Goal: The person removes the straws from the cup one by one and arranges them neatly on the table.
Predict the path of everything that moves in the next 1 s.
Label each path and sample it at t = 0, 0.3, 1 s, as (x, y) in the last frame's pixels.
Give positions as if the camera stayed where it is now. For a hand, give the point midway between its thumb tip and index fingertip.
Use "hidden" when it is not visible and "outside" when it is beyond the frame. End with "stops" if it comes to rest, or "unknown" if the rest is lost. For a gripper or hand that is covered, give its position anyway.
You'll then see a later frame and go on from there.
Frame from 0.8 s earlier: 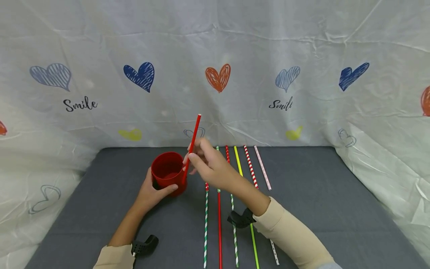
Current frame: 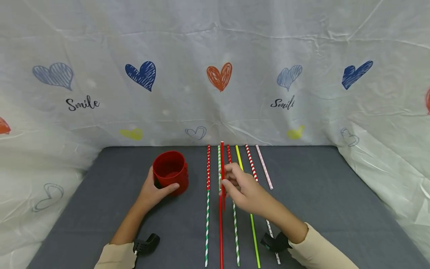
solid red straw: (223, 176) (237, 184) (263, 205)
right hand: (220, 180) (233, 183) (257, 205)

